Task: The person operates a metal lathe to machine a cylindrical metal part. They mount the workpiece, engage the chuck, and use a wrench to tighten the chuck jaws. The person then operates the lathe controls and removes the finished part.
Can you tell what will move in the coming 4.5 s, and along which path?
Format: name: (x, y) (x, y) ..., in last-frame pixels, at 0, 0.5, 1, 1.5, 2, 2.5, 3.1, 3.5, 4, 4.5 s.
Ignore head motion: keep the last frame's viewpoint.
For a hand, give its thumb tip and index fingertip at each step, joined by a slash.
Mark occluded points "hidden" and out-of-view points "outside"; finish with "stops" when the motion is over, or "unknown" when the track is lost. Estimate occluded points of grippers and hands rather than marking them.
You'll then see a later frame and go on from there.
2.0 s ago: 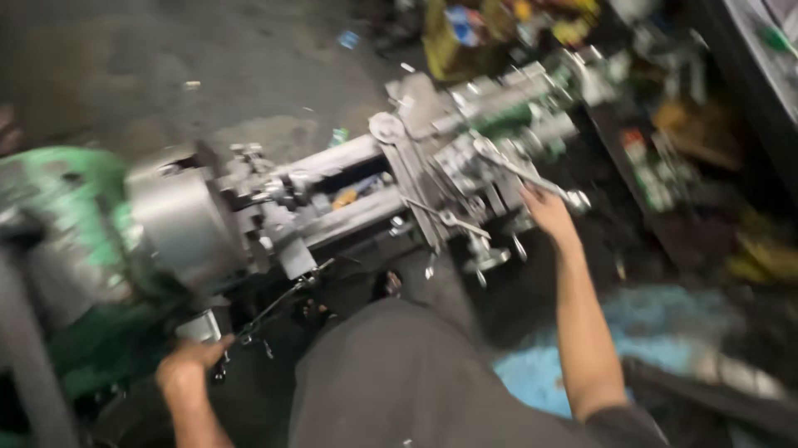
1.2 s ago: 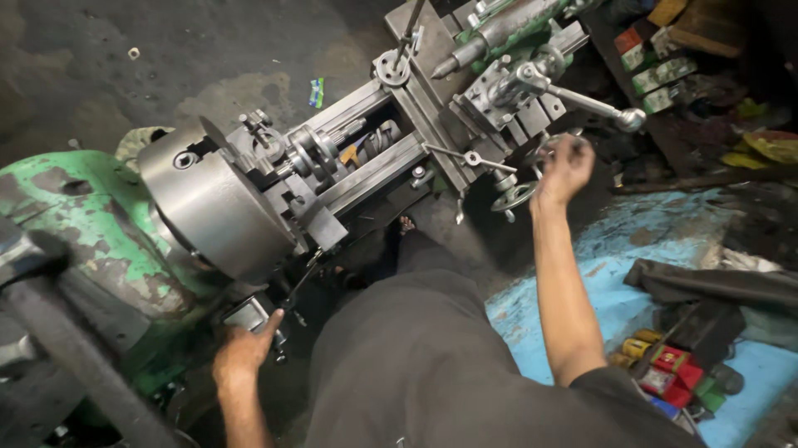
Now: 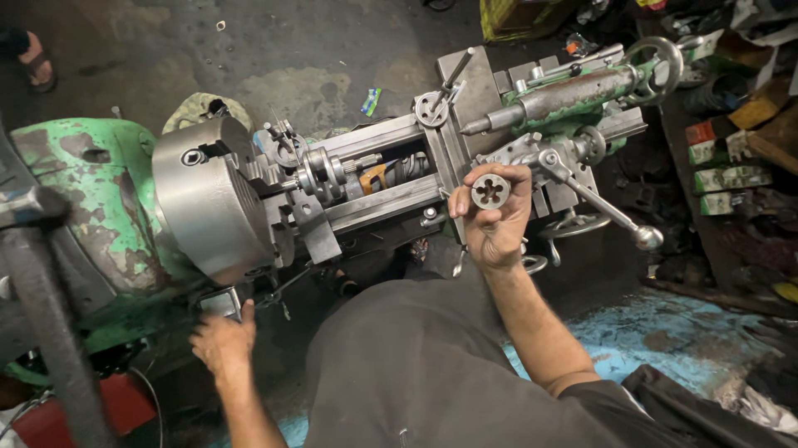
round threading die: (490, 190) (452, 261) (541, 233) (488, 241) (387, 151) stops
left hand: (251, 301)/(201, 315) (367, 292)/(355, 270) (381, 277)/(368, 252) (374, 289)/(359, 268) (371, 300)/(365, 278) (186, 228)/(185, 224) (200, 124)/(151, 128) (188, 132)/(134, 127) (245, 256)/(233, 270) (259, 323)/(261, 320)
right hand: (495, 220)/(502, 170) (448, 280)/(444, 241) (531, 246)/(538, 225) (507, 248)/(470, 229) (390, 163)/(385, 140) (387, 157)/(381, 140) (385, 164)/(379, 140) (386, 161)/(378, 138) (384, 159)/(378, 137) (408, 132)/(384, 153)

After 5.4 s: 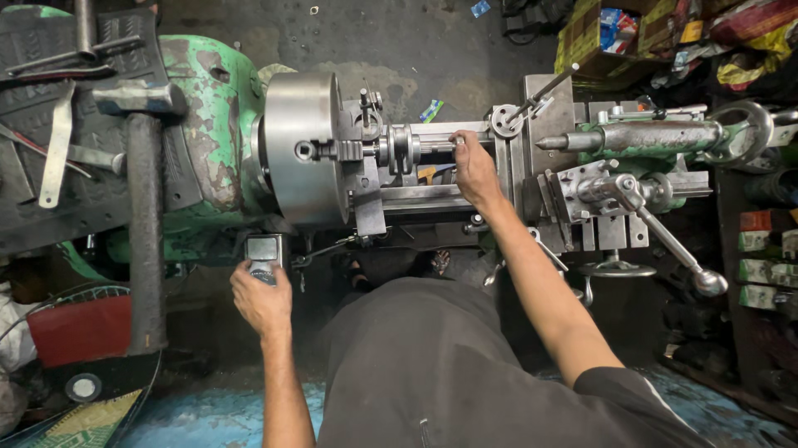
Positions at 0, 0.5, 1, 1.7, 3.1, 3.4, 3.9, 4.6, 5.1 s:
round threading die: (458, 144) (457, 142) (456, 144) (457, 149) (456, 148) (456, 148) (458, 149) (456, 223) (568, 276)
left hand: (280, 263)/(246, 261) (288, 261)/(242, 255) (275, 264)/(234, 250) (283, 271)/(241, 250) (298, 263)/(294, 255) (298, 262)/(294, 257) (297, 262)/(294, 256) (266, 259)/(240, 255) (231, 261)/(234, 264)
right hand: (462, 143)/(453, 138) (465, 123)/(452, 141) (463, 121)/(451, 138) (459, 122)/(451, 149) (454, 122)/(456, 154) (458, 123)/(457, 152) (459, 122)/(455, 153) (464, 203)/(453, 232) (582, 263)/(559, 278)

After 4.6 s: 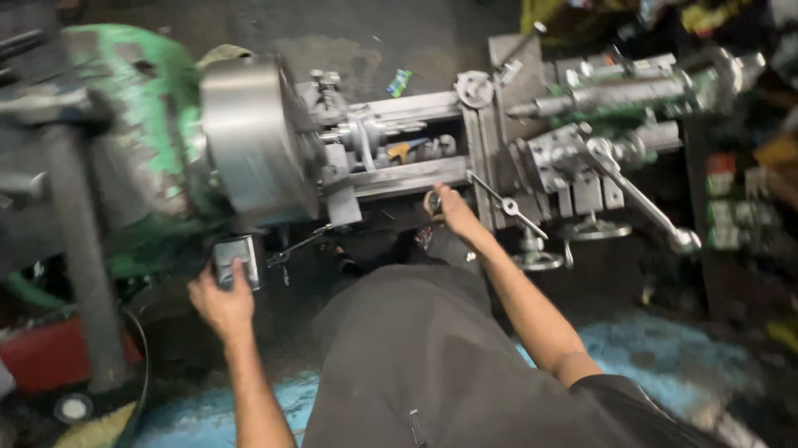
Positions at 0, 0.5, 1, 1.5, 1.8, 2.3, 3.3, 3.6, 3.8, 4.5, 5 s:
round threading die: (433, 202) (545, 245) (562, 219) (578, 195) stops
T-handle chuck key: hidden hidden hidden hidden hidden (309, 280) (254, 217) (277, 233) (287, 236) (305, 269) (303, 265)
left hand: (239, 261)/(210, 260) (201, 267)/(207, 269) (262, 276)/(211, 254) (303, 258)/(276, 245) (276, 242)/(269, 238) (320, 278)/(305, 289) (277, 221)/(242, 202) (294, 247)/(282, 232) (302, 247)/(297, 239) (325, 270)/(317, 265) (324, 274)/(318, 271)
right hand: (438, 179)/(430, 210) (560, 229)/(540, 245) (586, 183)/(602, 193) (557, 229)/(567, 227) (438, 267)/(452, 266) (440, 239)/(456, 230) (412, 249)/(420, 239) (411, 241)/(414, 230) (415, 237)/(405, 212) (441, 241)/(415, 211) (386, 191)/(311, 183)

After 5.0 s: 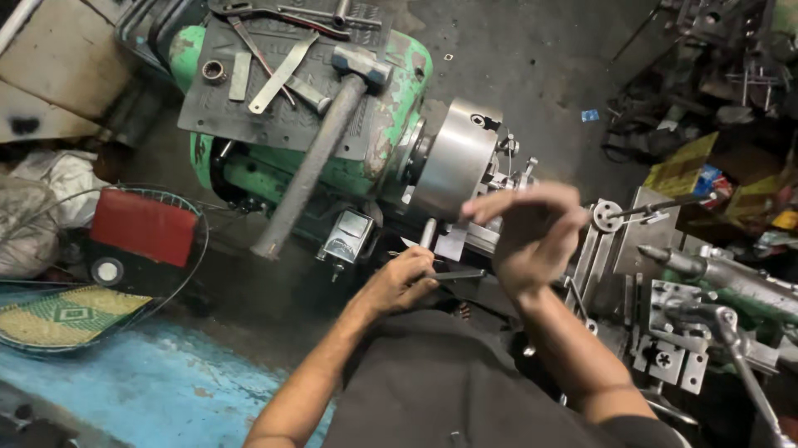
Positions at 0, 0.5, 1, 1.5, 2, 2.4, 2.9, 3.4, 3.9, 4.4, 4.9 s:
T-handle chuck key: (421, 268) (421, 273) (424, 269) (425, 264) (421, 266) (422, 267) (421, 244) (387, 283) (411, 246) (453, 76) (452, 91)
left hand: (436, 285)/(428, 280) (438, 293)/(429, 283) (440, 285)/(432, 278) (439, 278)/(430, 272) (435, 281)/(427, 275) (432, 281)/(423, 280) (384, 252)/(391, 254) (384, 279)/(400, 274) (416, 244)/(421, 234) (469, 60)/(451, 74) (463, 76)/(453, 88)
right hand: (584, 242)/(521, 208) (552, 322)/(527, 283) (563, 334)/(572, 297) (537, 290)/(527, 241) (494, 292)/(490, 244) (526, 304)/(533, 271) (335, 259)/(346, 248) (485, 265)/(485, 251) (528, 293)/(527, 284) (561, 321)/(554, 312) (573, 318)/(567, 311)

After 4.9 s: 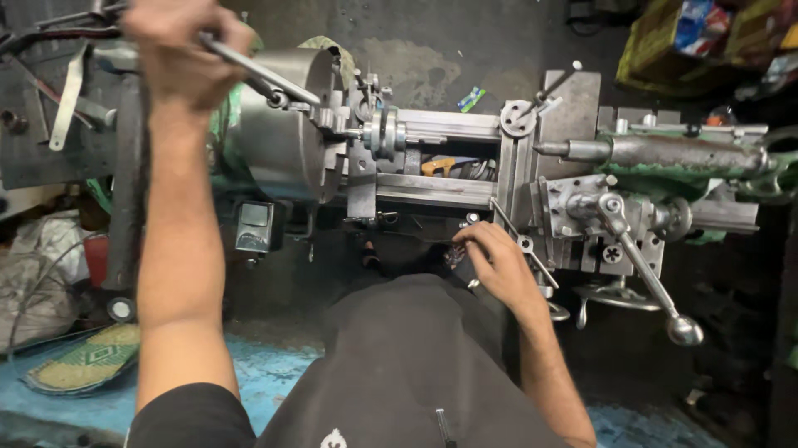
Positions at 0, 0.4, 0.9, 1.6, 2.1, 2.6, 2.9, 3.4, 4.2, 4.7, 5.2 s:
steel crankshaft workpiece: (384, 134) (384, 134) (384, 134) (384, 134) (384, 134) (384, 134) (384, 134) (386, 131) (423, 144) (456, 229) (390, 235)
T-handle chuck key: (219, 50) (232, 58) outside outside outside outside outside outside outside (248, 70) (248, 70)
left hand: (223, 28)/(219, 45) (271, 34)/(246, 45) outside outside outside outside outside (297, 1)/outside outside (255, 72)/(221, 47) (377, 285)/(396, 195)
right hand: (470, 245)/(462, 240) (386, 258)/(371, 250) (50, 433)/outside outside (58, 77)/(64, 39) (70, 144)/(42, 134) outside (399, 105)/(423, 119) (437, 114)/(445, 136) (490, 206)/(452, 206) (410, 260)/(423, 218)

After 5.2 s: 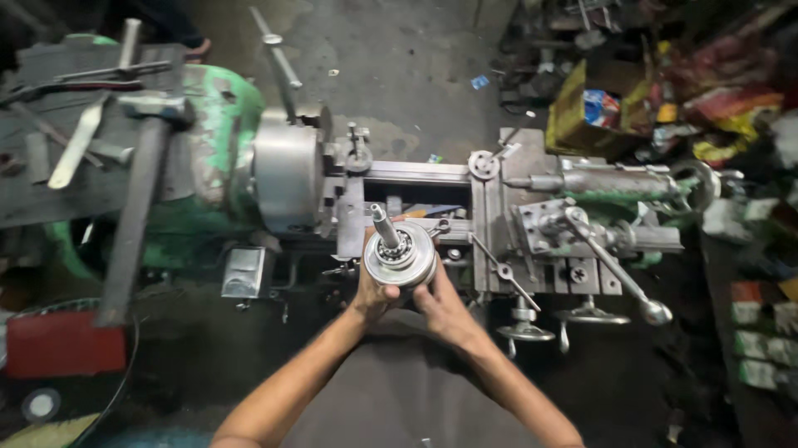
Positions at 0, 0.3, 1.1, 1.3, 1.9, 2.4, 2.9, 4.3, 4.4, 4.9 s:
steel crankshaft workpiece: (399, 253) (382, 255) (402, 279) (397, 281) (382, 265) (382, 255) (386, 255) (397, 265) (395, 262) (416, 280)
left hand: (394, 296)/(397, 222) (360, 286)/(383, 223) (408, 297)/(387, 263) (385, 299)/(375, 257) (381, 283)/(353, 205) (372, 270)/(359, 197) (364, 270)/(364, 196) (377, 282)/(373, 206) (372, 280)/(374, 203) (402, 303)/(396, 216)
right hand: (415, 280)/(421, 244) (435, 237)/(420, 219) (467, 234)/(459, 228) (443, 240)/(437, 218) (406, 306)/(400, 288) (403, 291)/(406, 295) (447, 277)/(445, 277) (392, 326)/(387, 311) (407, 305)/(406, 295) (436, 268)/(412, 247)

